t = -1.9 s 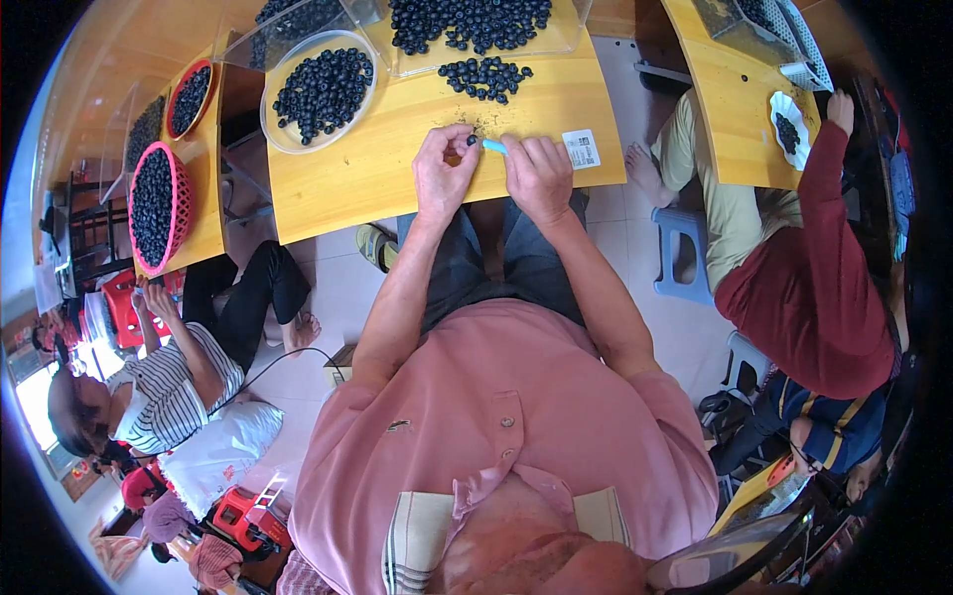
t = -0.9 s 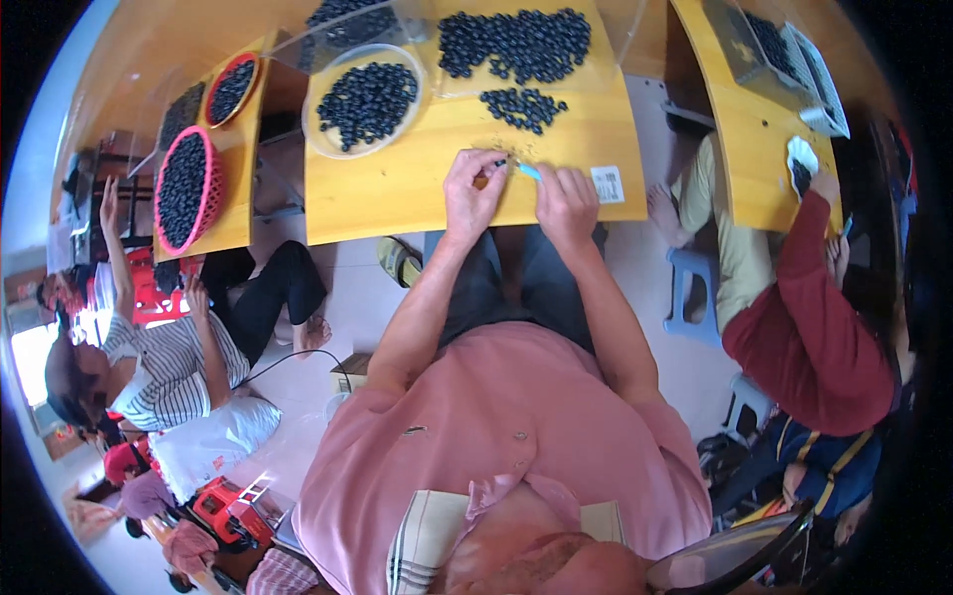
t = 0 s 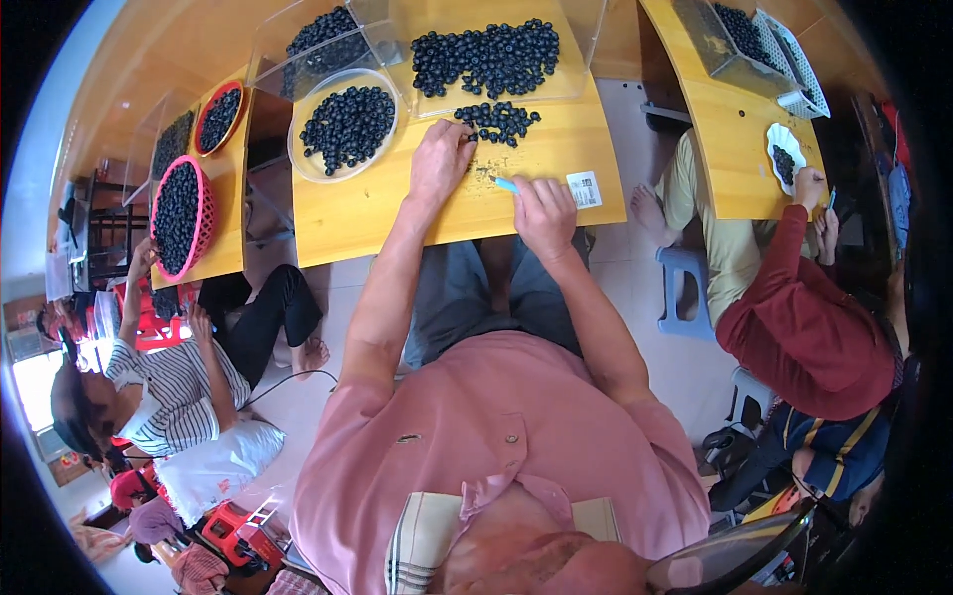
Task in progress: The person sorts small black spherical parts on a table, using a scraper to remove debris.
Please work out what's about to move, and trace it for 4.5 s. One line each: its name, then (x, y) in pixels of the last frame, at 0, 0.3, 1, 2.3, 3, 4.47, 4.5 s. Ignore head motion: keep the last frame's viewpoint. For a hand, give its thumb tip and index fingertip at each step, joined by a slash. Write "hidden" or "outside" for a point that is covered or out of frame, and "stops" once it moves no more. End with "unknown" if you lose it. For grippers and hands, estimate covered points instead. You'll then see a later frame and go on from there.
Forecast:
small black bead: (472, 137) (471, 139) (465, 135) (488, 180) (489, 180) hidden hidden
left hand: (471, 145)/(469, 132) (471, 149)/(466, 137) (470, 143)/(462, 133) (491, 184)/(482, 164) (491, 186)/(481, 165) (465, 141)/(464, 131) (466, 142)/(464, 132)

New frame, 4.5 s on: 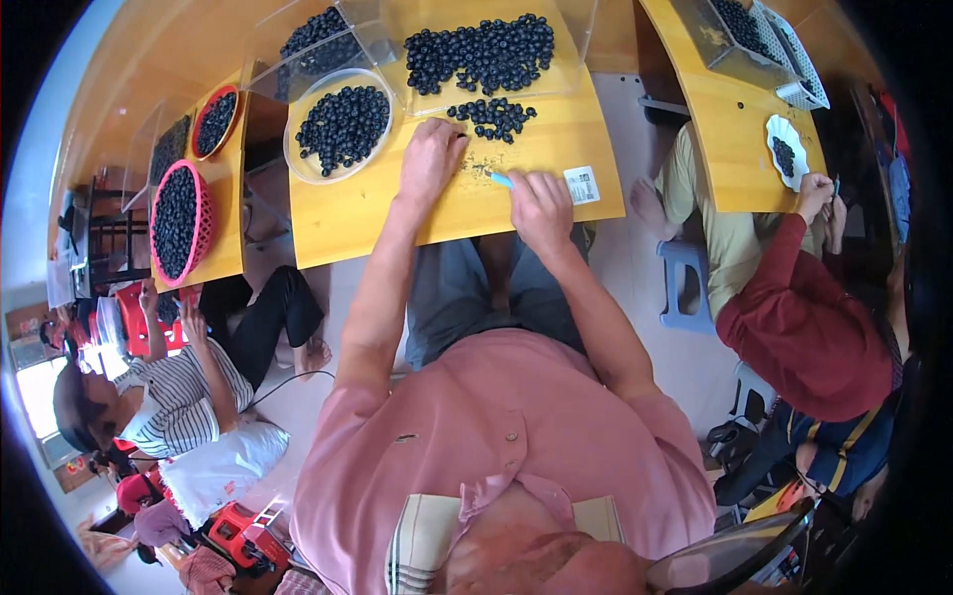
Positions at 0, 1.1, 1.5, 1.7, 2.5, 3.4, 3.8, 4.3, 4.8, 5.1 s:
small black bead: (460, 135) (481, 177) (483, 177) (482, 177) (481, 178) (475, 177) (479, 178) (480, 178) hidden hidden
left hand: (461, 140)/(459, 130) (485, 181)/(477, 164) (485, 183)/(479, 163) (486, 185)/(477, 162) (484, 183)/(481, 171) (480, 181)/(475, 168) (484, 182)/(475, 162) (485, 183)/(476, 163) (395, 149)/(390, 134) (418, 130)/(419, 115)

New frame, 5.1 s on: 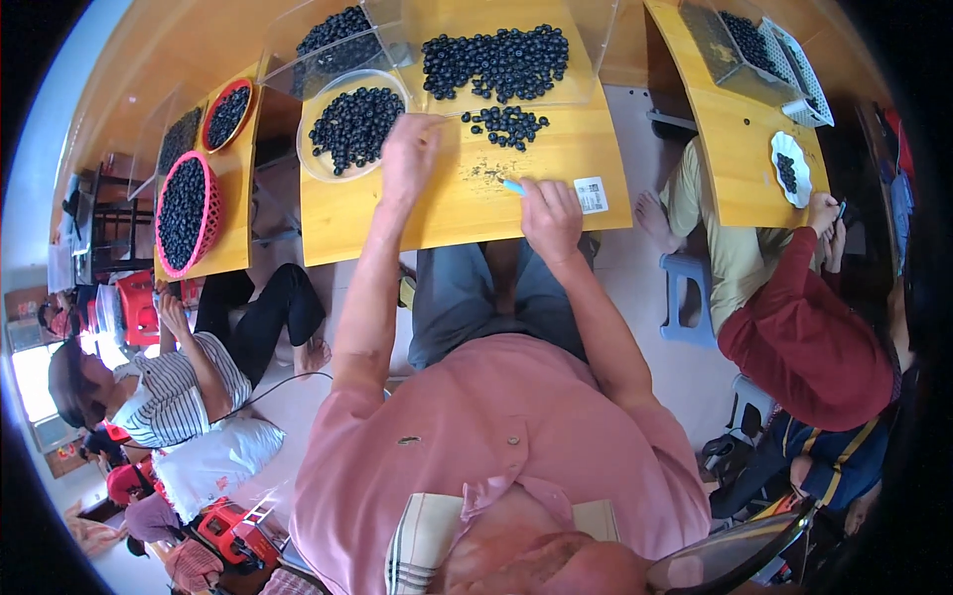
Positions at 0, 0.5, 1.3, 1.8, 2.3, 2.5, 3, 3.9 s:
small black bead: (476, 129) (471, 134) (460, 144) (484, 180) (494, 185) (494, 186) (495, 186) (369, 133)
left hand: (434, 133)/(437, 119) (474, 140)/(471, 129) (466, 146)/(458, 139) (489, 182)/(486, 171) (499, 190)/(492, 172) (497, 192)/(493, 172) (500, 193)/(489, 172) (383, 130)/(380, 120)

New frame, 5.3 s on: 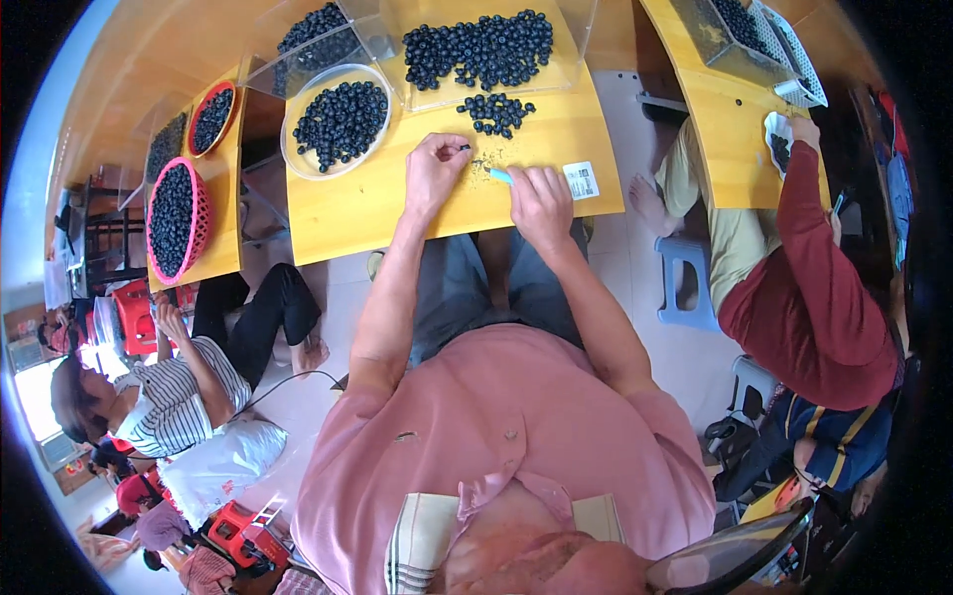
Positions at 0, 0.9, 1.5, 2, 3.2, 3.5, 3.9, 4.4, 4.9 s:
small black bead: (465, 147) (484, 171) (483, 169) (484, 170) hidden hidden hidden hidden hidden
small black bead: hidden hidden hidden hidden hidden (460, 109) (444, 122) (432, 146) (479, 167)
left hand: (468, 151)/(461, 143) (488, 174)/(478, 157) (487, 174)/(470, 152) (486, 175)/(474, 155) (389, 116)/(386, 100) (462, 114)/(458, 98) (448, 128)/(442, 122) (437, 148)/(430, 137) (481, 172)/(475, 154)

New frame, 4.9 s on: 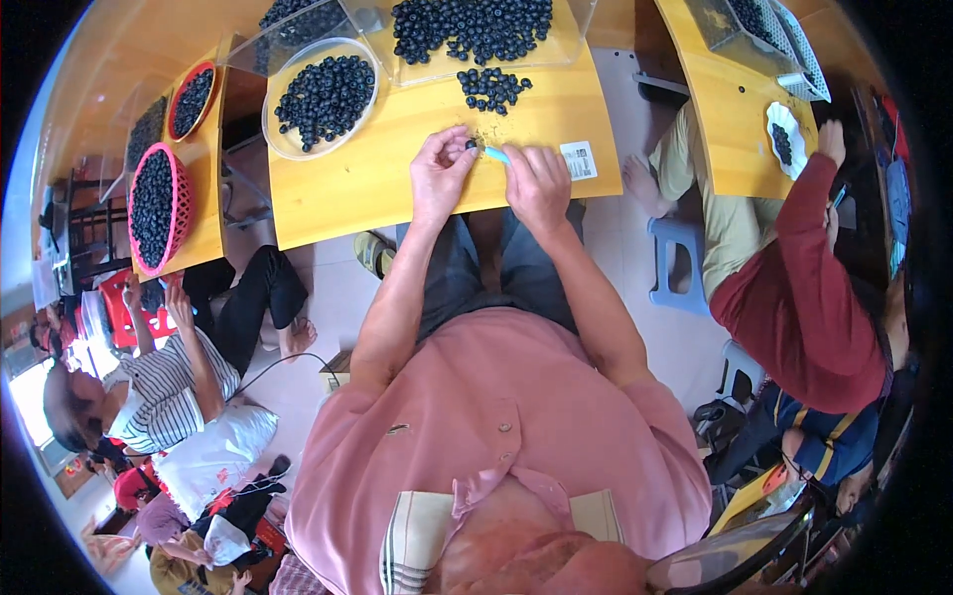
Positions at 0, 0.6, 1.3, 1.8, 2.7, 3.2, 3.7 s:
small black bead: hidden hidden hidden hidden (469, 98) (464, 105) (461, 135)
left hand: (473, 149)/(467, 131) (479, 155)/(472, 132) (478, 156)/(461, 132) (472, 151)/(471, 139) (470, 108)/(466, 95) (469, 112)/(465, 97) (466, 141)/(459, 131)

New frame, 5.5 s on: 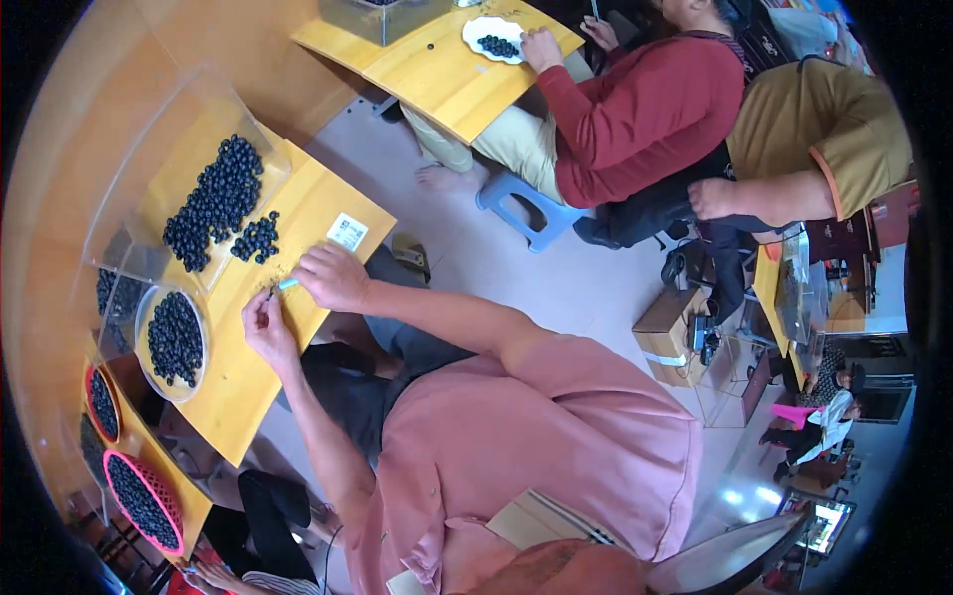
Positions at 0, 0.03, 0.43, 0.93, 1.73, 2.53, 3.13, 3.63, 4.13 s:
light blue scraper: (287, 283) (287, 282) (295, 272) (298, 270) (294, 277) (292, 277) (298, 268) (295, 263) (302, 251)
left hand: (273, 295)/(266, 290) (272, 295)/(266, 290) (283, 284)/(273, 283) (280, 285)/(273, 280) (286, 285)/(271, 278) (287, 291)/(270, 285) (275, 288)/(267, 283) (216, 292)/(200, 279) (257, 246)/(250, 233)
right hand: (306, 281)/(303, 275) (306, 281)/(303, 275) (309, 270)/(304, 265) (310, 269)/(303, 262) (307, 274)/(299, 268) (306, 274)/(299, 269) (311, 264)/(304, 260) (311, 261)/(302, 253) (315, 253)/(307, 243)

